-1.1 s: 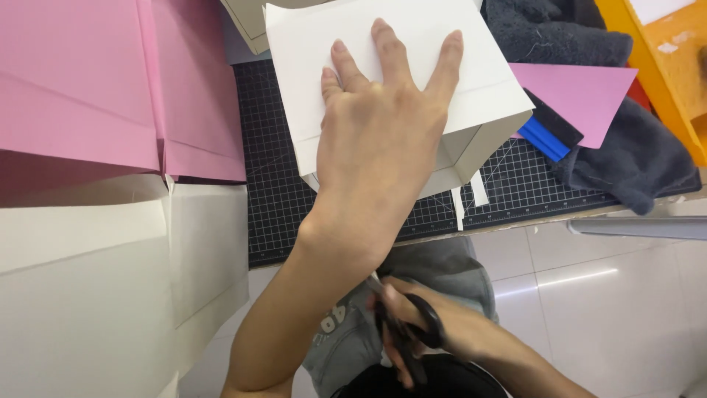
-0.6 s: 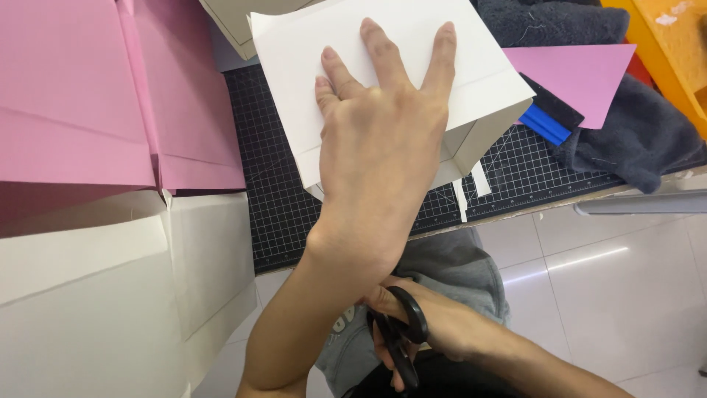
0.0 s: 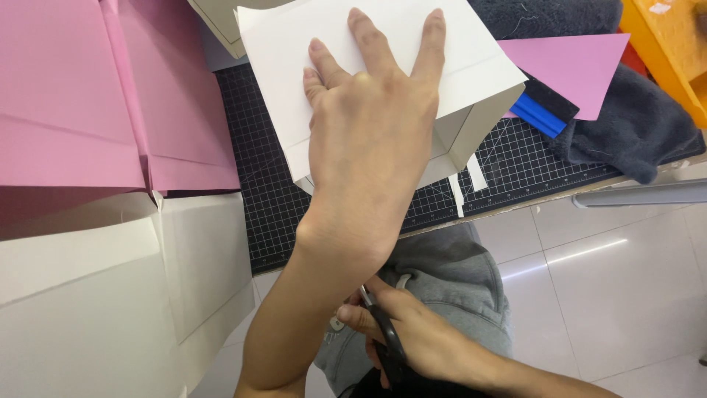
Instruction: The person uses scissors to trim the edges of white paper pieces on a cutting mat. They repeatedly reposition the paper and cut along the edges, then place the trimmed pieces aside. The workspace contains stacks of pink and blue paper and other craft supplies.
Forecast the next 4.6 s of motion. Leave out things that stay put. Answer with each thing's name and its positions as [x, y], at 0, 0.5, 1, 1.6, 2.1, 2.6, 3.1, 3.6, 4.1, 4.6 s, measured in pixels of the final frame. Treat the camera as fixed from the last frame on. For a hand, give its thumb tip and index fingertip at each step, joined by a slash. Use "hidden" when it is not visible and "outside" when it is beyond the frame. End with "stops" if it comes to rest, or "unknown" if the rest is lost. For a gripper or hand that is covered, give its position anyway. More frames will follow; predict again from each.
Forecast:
white paper-covered box: [378, 91] [368, 66] [404, 136] [350, 81] [343, 69] [347, 72] [349, 76] [347, 81] [341, 78] [329, 76]
black-handled scissors: [380, 323] [491, 348] [548, 268] [508, 262] [494, 237] [489, 236] [384, 303] [369, 302] [363, 301] [487, 298]
left hand: [390, 83]/[430, 12] [332, 37]/outside [258, 12]/outside [355, 137]/[406, 48] [351, 111]/[394, 26] [358, 109]/[398, 26] [347, 108]/[396, 23] [346, 108]/[392, 26] [327, 108]/[391, 20] [251, 161]/[259, 173]
right hand: [336, 310]/[340, 304] [508, 392]/[482, 348] [583, 291]/[520, 281] [498, 265]/[477, 278] [480, 239]/[490, 259] [463, 251]/[483, 261] [375, 296]/[375, 318] [335, 284]/[353, 305] [330, 305]/[348, 311] [512, 342]/[462, 312]

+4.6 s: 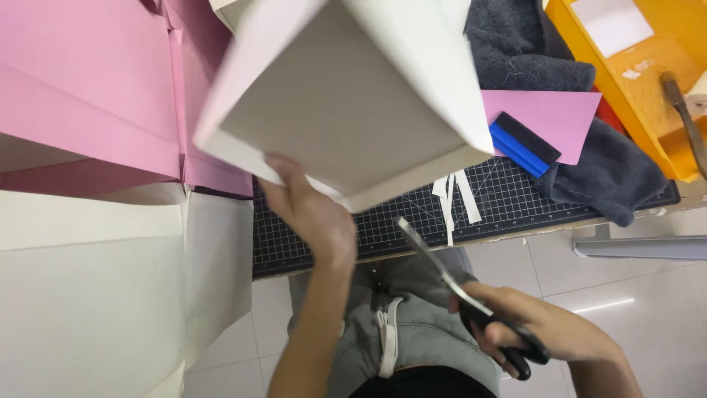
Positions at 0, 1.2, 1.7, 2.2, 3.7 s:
white paper-covered box: [348, 99] [352, 109] [352, 108] [351, 112] [356, 117]
black-handled scissors: [470, 301] [489, 289] [461, 264] [461, 275] [382, 317]
left hand: [279, 159]/[282, 171] [349, 153]/[374, 76] [347, 147]/[377, 75] [346, 146]/[372, 72] [427, 149]/[378, 53]
right hand: [487, 335]/[448, 318] [467, 294]/[485, 307] [438, 266]/[455, 281] [443, 283]/[445, 289] [384, 348]/[384, 331]

